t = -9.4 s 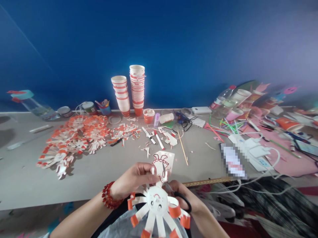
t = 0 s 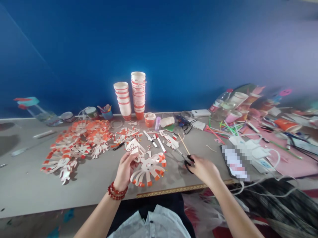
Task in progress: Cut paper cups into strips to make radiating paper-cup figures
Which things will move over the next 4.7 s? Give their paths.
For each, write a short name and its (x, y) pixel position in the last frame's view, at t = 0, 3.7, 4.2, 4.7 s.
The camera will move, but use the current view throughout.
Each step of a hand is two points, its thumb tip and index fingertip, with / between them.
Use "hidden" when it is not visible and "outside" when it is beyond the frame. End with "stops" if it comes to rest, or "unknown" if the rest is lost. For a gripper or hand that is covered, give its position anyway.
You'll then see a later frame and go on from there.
white and orange paper-cup figure with drawn tab: hidden (137, 175) (139, 181) (154, 184)
black-handled scissors: (185, 159) (177, 162) stops

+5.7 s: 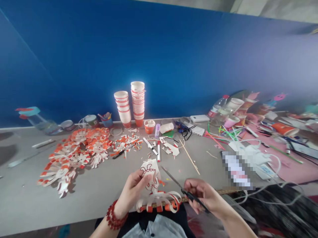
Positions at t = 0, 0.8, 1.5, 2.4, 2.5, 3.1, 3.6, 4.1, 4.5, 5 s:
white and orange paper-cup figure with drawn tab: (155, 194) (155, 206) (156, 211) (155, 211) (155, 211) (152, 210) (151, 210) (151, 212) stops
black-handled scissors: (183, 190) (180, 198) (179, 199) (178, 197) (178, 197) (176, 196) (174, 195) stops
left hand: (150, 174)/(152, 183) (156, 183)/(155, 196) (159, 185)/(160, 197) (159, 185)/(158, 195) (159, 185)/(158, 194) (157, 184)/(159, 191) (156, 183)/(156, 191) (157, 184)/(155, 193) stops
right hand: (190, 202)/(189, 197) (181, 208)/(183, 201) (185, 213)/(182, 201) (183, 211)/(182, 200) (182, 211)/(182, 200) (180, 209)/(181, 200) (181, 206)/(180, 201) (175, 210)/(180, 200) (176, 210)/(178, 200) (176, 210)/(178, 198)

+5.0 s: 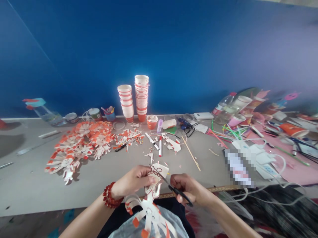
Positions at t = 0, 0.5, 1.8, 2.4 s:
white and orange paper-cup figure with drawn tab: (150, 203) (150, 201) (160, 199) (167, 205)
left hand: (159, 178)/(156, 187) (159, 177)/(153, 187) (154, 168)/(156, 178) (158, 174)/(160, 189)
right hand: (176, 201)/(178, 191) (174, 203)/(176, 191) (179, 197)/(169, 189) (179, 198)/(159, 186)

